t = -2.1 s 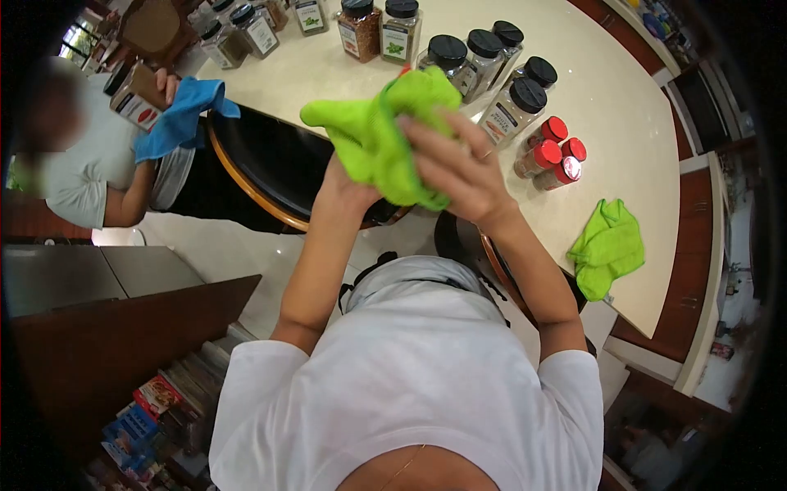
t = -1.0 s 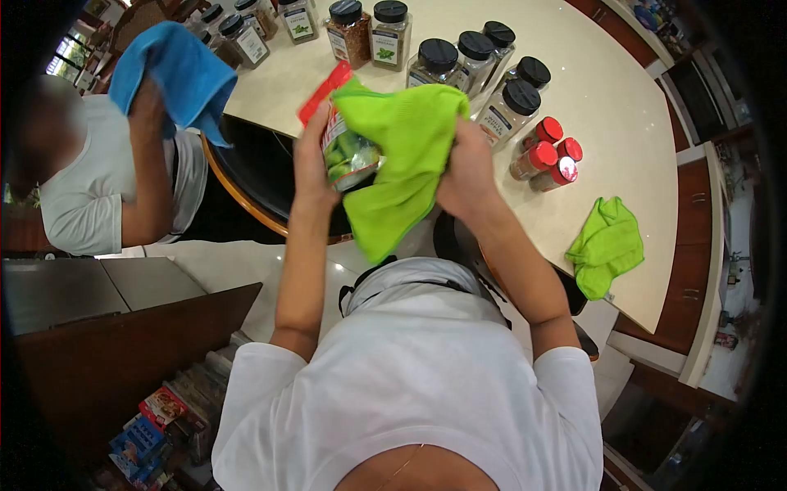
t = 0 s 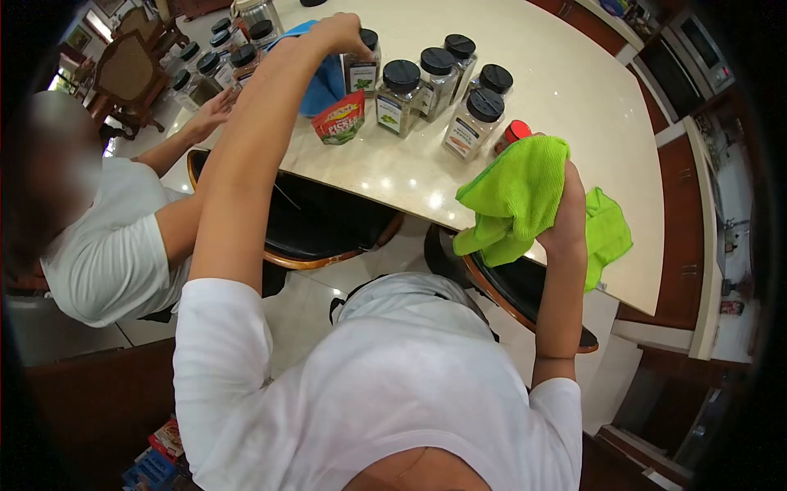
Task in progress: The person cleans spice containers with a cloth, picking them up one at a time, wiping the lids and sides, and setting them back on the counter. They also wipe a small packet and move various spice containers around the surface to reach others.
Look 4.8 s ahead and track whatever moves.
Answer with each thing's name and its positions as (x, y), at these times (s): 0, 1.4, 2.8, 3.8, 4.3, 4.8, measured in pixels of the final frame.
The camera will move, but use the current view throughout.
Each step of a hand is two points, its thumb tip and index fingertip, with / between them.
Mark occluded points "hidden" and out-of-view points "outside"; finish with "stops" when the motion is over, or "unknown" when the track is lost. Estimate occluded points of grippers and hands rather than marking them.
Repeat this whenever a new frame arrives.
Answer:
green cleaning cloth: (514, 199) (485, 150) (478, 235) (448, 228) (456, 217) (445, 211)
herb jar with black lid and leaf label: (362, 66) (452, 145) (432, 165) (316, 55) (326, 68) (326, 68)
brown spice jar with red label: (245, 64) (245, 64) (245, 64) (245, 64) (260, 71) (260, 95)
left hand: (365, 56)/(352, 29) (498, 166)/(488, 105) (346, 95)/(421, 76) (328, 49)/(303, 30) (260, 59)/(244, 45) (259, 73)/(243, 58)
right hand: (554, 149)/(521, 141) (486, 148)/(469, 97) (502, 171)/(476, 142) (474, 203)/(466, 192) (486, 197)/(481, 190) (469, 198)/(461, 189)

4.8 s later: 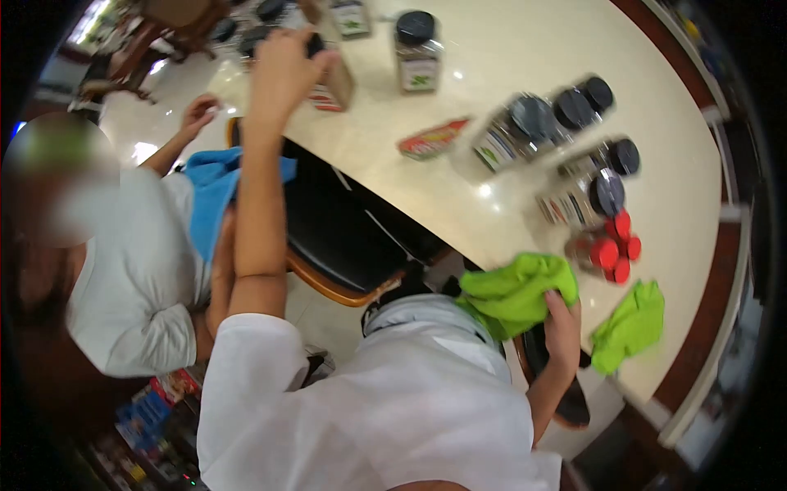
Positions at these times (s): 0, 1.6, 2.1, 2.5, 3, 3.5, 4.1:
green cleaning cloth: (516, 292) (497, 291) (498, 288) (500, 287) (502, 285) (500, 286) hidden
brown spice jar with red label: (328, 79) (373, 61) stops
dried herb jar with black lid: (564, 115) (564, 115) (564, 115) (564, 115) (520, 75) (522, 75) (540, 108)
thyme jar with black lid: (350, 16) (350, 16) outside (387, 0) (439, 19) stops
left hand: (330, 47)/(308, 21) outside outside outside (543, 72)/(512, 35) outside (558, 101)/(542, 71)
right hand: (547, 291)/(542, 272) (509, 276)/(506, 265) (512, 274)/(509, 263) unknown

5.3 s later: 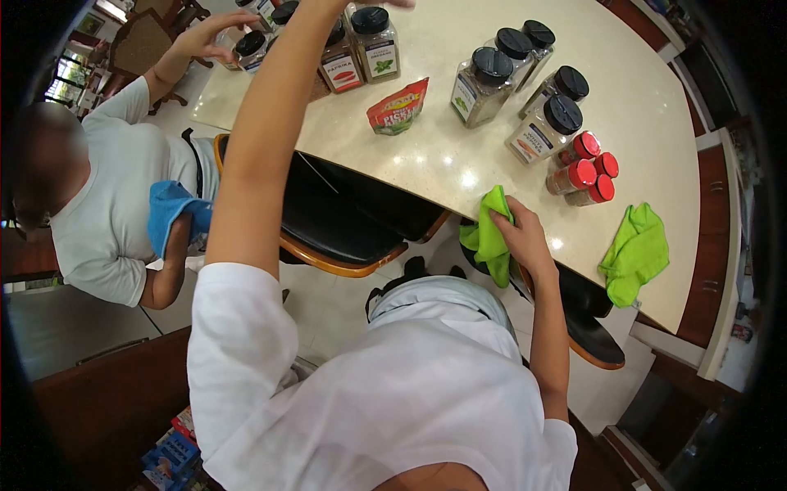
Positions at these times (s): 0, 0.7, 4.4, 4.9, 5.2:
large herb jar with black lid: (481, 86) (481, 86) hidden (515, 100) (515, 100)
left hand: (401, 7)/outside (341, 37)/(330, 12) unknown

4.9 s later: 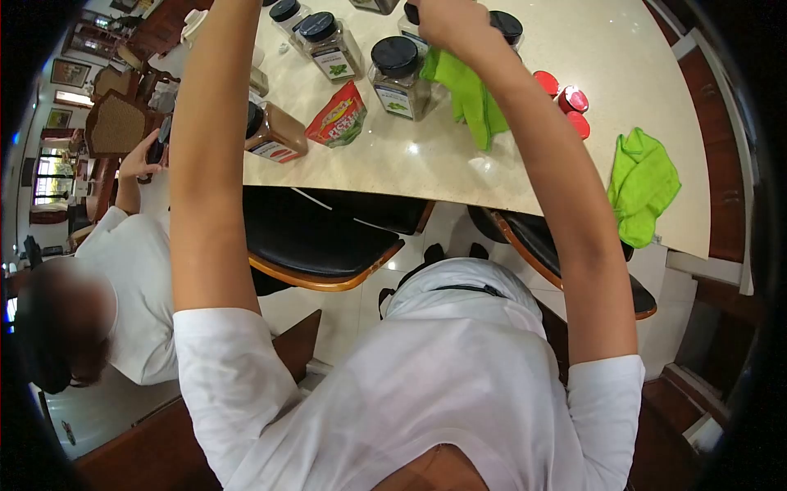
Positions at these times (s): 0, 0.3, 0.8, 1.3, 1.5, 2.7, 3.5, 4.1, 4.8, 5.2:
green cleaning cloth: hidden hidden (427, 130) (464, 94) (426, 142) (465, 189) (580, 194) stops
large herb jar with black lid: (398, 77) (398, 77) (398, 77) (346, 111) (307, 20) (391, 110) stops
dried herb jar with black lid: (422, 36) (415, 40) (397, 52) (394, 65) hidden hidden hidden hidden hidden hidden
pale seasoning jar with black lid: (493, 77) (493, 77) (493, 77) (493, 77) (493, 77) (493, 77) (489, 109) (492, 95) stops
dark herb jar with black lid: (504, 28) (504, 28) (504, 28) (504, 28) (504, 28) (504, 28) (504, 28) (513, 27) (515, 25) (468, 10)

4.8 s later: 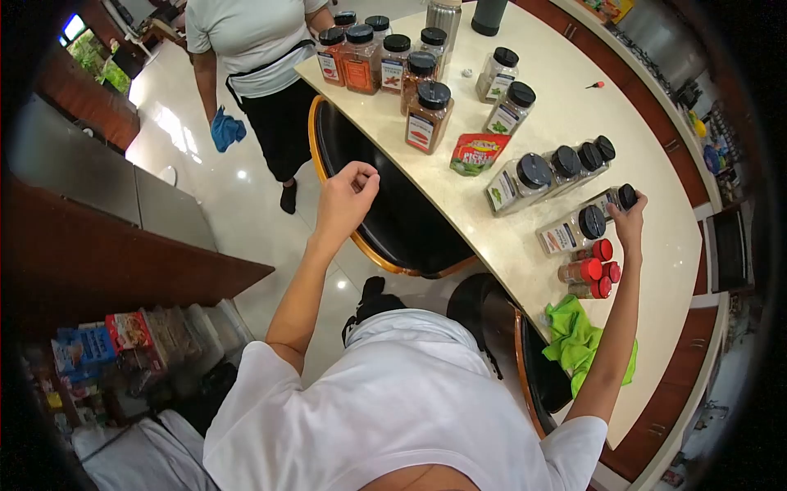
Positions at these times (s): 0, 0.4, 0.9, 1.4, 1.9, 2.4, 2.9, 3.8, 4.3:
thyme jar with black lid: (432, 47) (432, 47) (432, 47) (454, 43) (464, 73) (464, 73) (460, 72) (459, 57) (459, 57)
thyme jar with black lid: (497, 75) (497, 75) (497, 75) (497, 75) (497, 75) (498, 77) (485, 81) (493, 73) (472, 80)
left hand: (374, 176)/(372, 177) (348, 155)/(348, 152) (357, 149)/(357, 146) (360, 150)/(360, 146) stops
right hand: (610, 204)/(634, 191) (626, 185)/(634, 175) (423, 30)/(424, 14) (453, 18)/(462, 15) (483, 38)/(485, 27) (497, 63)/(500, 48) (454, 60)/(471, 46) (501, 63)/(500, 53) (484, 65)/(488, 37)

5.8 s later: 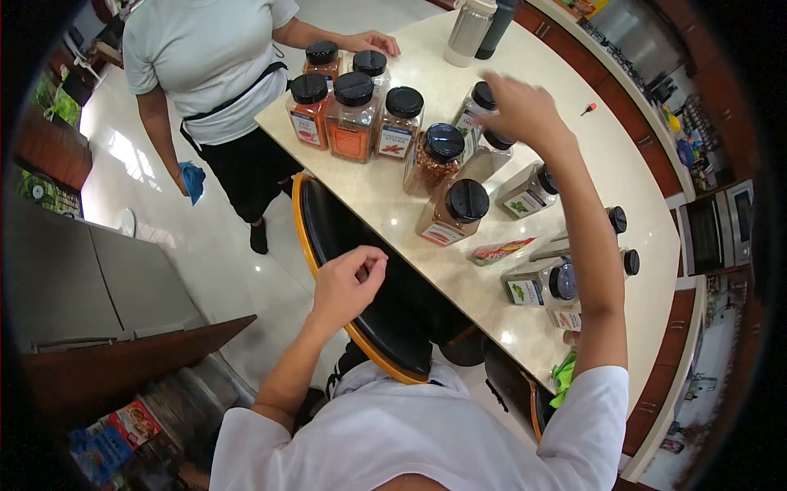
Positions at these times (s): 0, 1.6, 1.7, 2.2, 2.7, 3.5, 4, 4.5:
basil jar with black lid: hidden (595, 348) (604, 342) (634, 319) (656, 300) hidden hidden hidden
left hand: (381, 261)/(381, 256) outside unknown
right hand: (478, 118)/(487, 86) (625, 367)/(630, 337) unknown

